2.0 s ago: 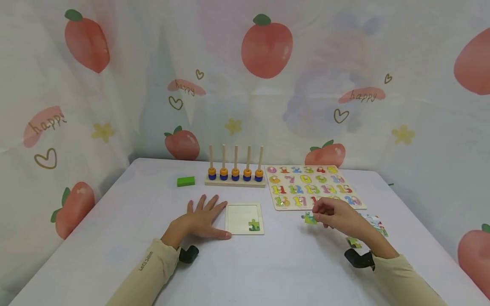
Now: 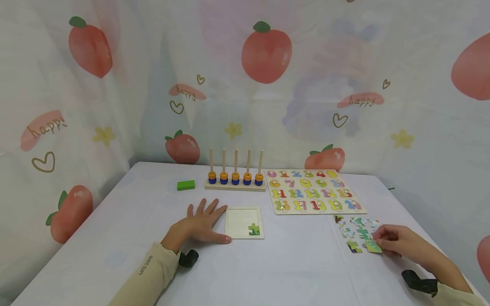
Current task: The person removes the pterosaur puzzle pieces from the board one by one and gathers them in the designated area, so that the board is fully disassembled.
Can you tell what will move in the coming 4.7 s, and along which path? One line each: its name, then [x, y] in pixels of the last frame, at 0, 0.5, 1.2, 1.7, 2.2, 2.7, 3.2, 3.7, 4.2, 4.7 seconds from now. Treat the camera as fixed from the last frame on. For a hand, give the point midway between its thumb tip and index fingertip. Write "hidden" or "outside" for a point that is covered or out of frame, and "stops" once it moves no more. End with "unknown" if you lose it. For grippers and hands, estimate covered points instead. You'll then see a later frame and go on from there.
right hand: [380, 239] [382, 242] [363, 229] [334, 218] [305, 213] [281, 215] [268, 222] [266, 226] stops

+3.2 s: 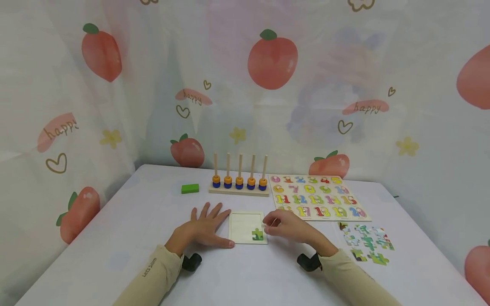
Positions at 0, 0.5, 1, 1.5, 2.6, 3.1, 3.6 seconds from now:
green corner jigsaw piece: [258, 235] [258, 235] [258, 235] [258, 234] [270, 231] [290, 230] [308, 232]
right hand: [272, 227] [270, 231] [269, 235] [270, 232] [283, 227] [302, 228] [320, 229]

